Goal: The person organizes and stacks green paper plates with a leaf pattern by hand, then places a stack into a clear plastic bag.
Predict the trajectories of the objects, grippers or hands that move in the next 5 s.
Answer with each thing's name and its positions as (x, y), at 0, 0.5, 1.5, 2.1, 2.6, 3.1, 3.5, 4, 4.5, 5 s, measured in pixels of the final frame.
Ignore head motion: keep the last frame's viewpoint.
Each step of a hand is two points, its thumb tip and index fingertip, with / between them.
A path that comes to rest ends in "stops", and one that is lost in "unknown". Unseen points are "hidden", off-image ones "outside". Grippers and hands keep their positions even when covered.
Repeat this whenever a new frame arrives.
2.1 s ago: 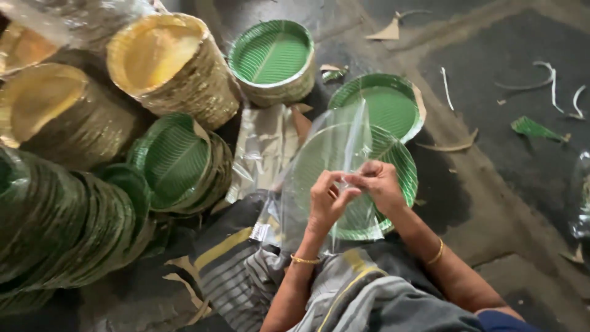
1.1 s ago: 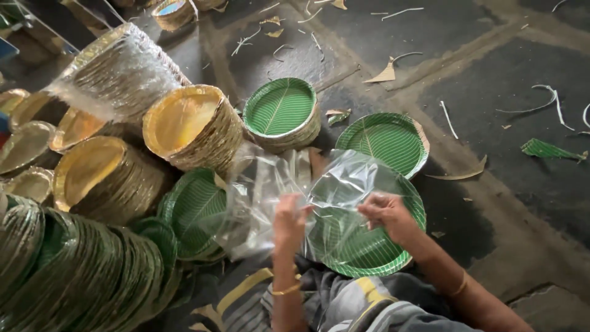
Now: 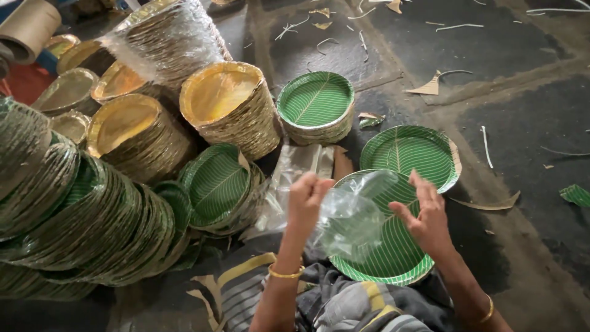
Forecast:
clear plastic bag: (350, 217) (344, 227) (360, 161) (354, 171) (365, 182) (373, 201) (384, 225) (422, 194) (386, 207) (577, 177)
stack of green leaf-pattern plates: (380, 227) (380, 227) (380, 227) (374, 230) (388, 242) (389, 242) (397, 230) (465, 181) (413, 201) outside
left hand: (323, 178)/(322, 187) (299, 211)/(311, 198) (306, 169)/(304, 168) (318, 210)/(320, 197) (331, 217)/(325, 224) (326, 228)/(311, 234) (347, 284)/(339, 278) (342, 181)/(345, 176) (332, 251)/(333, 248) (300, 237)/(292, 222)
right hand: (391, 206)/(405, 181) (376, 208)/(368, 211) (415, 157)/(419, 142) (407, 199)/(401, 187) (429, 198)/(412, 184) (431, 209)/(421, 193) (448, 227)/(450, 224) (525, 205)/(521, 204) (431, 248)/(425, 248) outside

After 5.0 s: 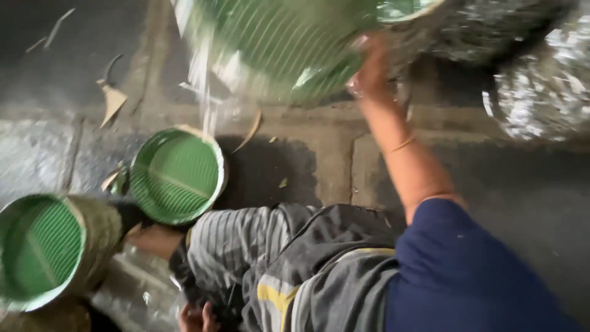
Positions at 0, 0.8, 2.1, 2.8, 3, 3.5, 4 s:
clear plastic bag: (138, 290) (138, 290) (133, 318) outside outside (118, 310) (118, 312)
left hand: (204, 297)/(184, 299) (181, 277)/(180, 278) outside outside outside outside outside
right hand: (375, 39)/(367, 40) (239, 208)/(235, 204) (218, 265)/(212, 261) outside outside (166, 244)/(175, 252) (158, 248)/(167, 254)

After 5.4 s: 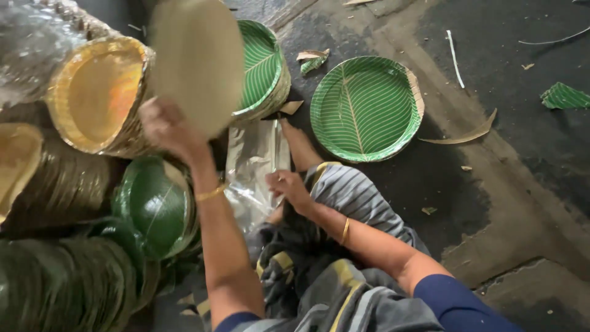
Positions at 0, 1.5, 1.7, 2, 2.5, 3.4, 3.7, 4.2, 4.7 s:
clear plastic bag: (254, 180) (241, 168) stops
bunch of green leaf-pattern plates: (196, 65) (368, 262) (368, 262) (358, 241) hidden hidden hidden hidden hidden
green leaf-pattern plate: hidden hidden (406, 162) (372, 198) (341, 205) (269, 247) (259, 250) (266, 225) (356, 183)
green plate with brown patch: (155, 205) (155, 205) (142, 214) (100, 237) (283, 254) (252, 269) (244, 269) (255, 254) (149, 237)
left hand: (167, 103)/(175, 108) (214, 264)/(210, 252) (181, 235)/(172, 231) (93, 269)/(107, 271) (308, 319)/(297, 303) (316, 317)/(307, 311) (292, 303)/(290, 306) (300, 294)/(294, 294) (192, 269)/(175, 275)

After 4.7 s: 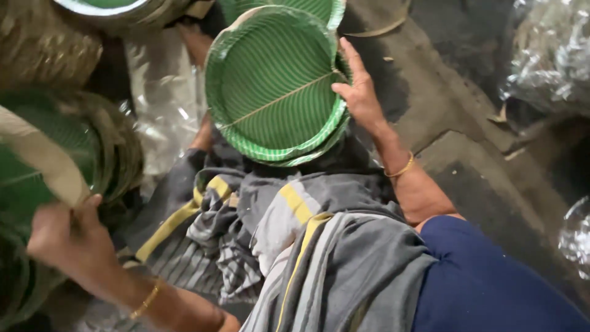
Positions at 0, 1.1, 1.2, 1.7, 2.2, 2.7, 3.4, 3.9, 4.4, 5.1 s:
green leaf-pattern plate: (275, 83) (264, 95) (259, 94) (258, 87) (271, 88) (283, 95) (266, 103) (267, 104) (270, 104) (267, 109)
green plate with brown patch: (28, 175) (62, 174) stops
left hand: (103, 204)/(84, 214) (319, 108)/(285, 73) (321, 103)/(285, 73) (314, 112)/(284, 71) (315, 122)/(291, 77) (320, 141)/(310, 91) (319, 117)/(280, 77) (320, 118)/(280, 79) (319, 122)/(284, 79) (318, 134)/(302, 96)
right hand: (335, 87)/(341, 41) (326, 99)/(333, 105) (324, 108)/(329, 113) (311, 74)/(316, 73) (319, 57)/(324, 61) (327, 59)/(329, 51) (310, 70)/(317, 59) (301, 74)/(305, 50) (319, 67)/(320, 48) (288, 52)/(292, 45)

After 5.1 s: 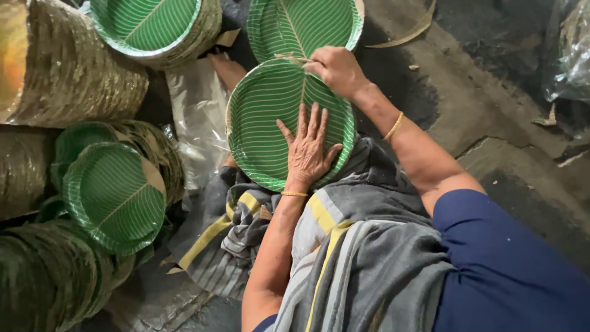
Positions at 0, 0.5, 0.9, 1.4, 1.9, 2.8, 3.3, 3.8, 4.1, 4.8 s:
green leaf-pattern plate: (290, 124) (294, 137) (296, 140) (294, 138) (294, 140) (296, 158) (295, 157) (293, 155) (295, 153) (301, 147)
bunch of green leaf-pattern plates: (146, 13) (146, 13) (143, 1) (153, 5) (168, 7) (290, 113) (289, 110) (287, 110) (299, 117) (263, 158)
bunch of green leaf-pattern plates: hidden hidden hidden hidden outside outside (159, 2) (113, 0) (243, 58) (239, 141)
left hand: (342, 145)/(324, 109) (293, 133)/(288, 117) (189, 54)/(180, 48) (207, 59)/(197, 54) (219, 88)/(223, 84) (88, 3)/(91, 6) (182, 59)/(182, 54) (103, 29)/(88, 22) (265, 122)/(252, 102) (299, 194)/(289, 182)
right hand: (308, 68)/(312, 61) (349, 117)/(327, 112) (347, 143)/(333, 126) (344, 143)/(333, 126) (346, 128)/(332, 128) (360, 143)/(345, 132) (358, 144)/(342, 134) (354, 143)/(338, 136) (357, 141)/(345, 137) (291, 122)/(287, 122)

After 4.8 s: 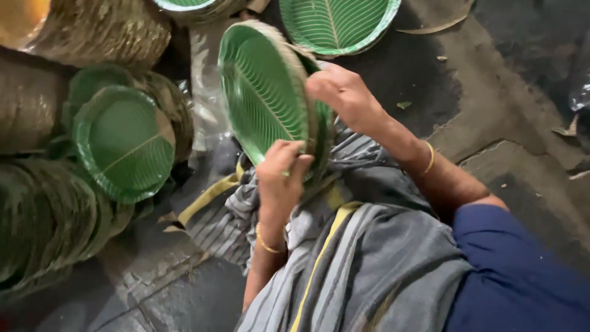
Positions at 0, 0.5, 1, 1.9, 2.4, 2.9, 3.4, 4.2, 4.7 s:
green leaf-pattern plate: (320, 115) (243, 111) (231, 114) (234, 112) (230, 112) (224, 112) (254, 116) hidden hidden
bunch of green leaf-pattern plates: (290, 101) (232, 136) (222, 141) (215, 138) (214, 138) (213, 141) (222, 132) (349, 87) hidden
bunch of green leaf-pattern plates: (263, 97) (210, 139) (203, 145) (190, 153) (183, 158) (191, 146) (170, 171) (304, 63) (343, 79)
left hand: (310, 160)/(303, 147) (248, 171)/(243, 173) (238, 172)/(234, 172) (223, 180)/(219, 185) (215, 191)/(211, 190) (239, 175)/(230, 181) (188, 205)/(184, 204) (280, 156)/(288, 144) (292, 96)/(279, 88)
right hand: (316, 87)/(311, 89) (224, 127)/(233, 116) (217, 161)/(220, 120) (213, 155)/(215, 114) (213, 157)/(215, 114) (212, 163)/(210, 117) (241, 152)/(230, 104) (387, 59)/(377, 23) (391, 65)/(393, 55)

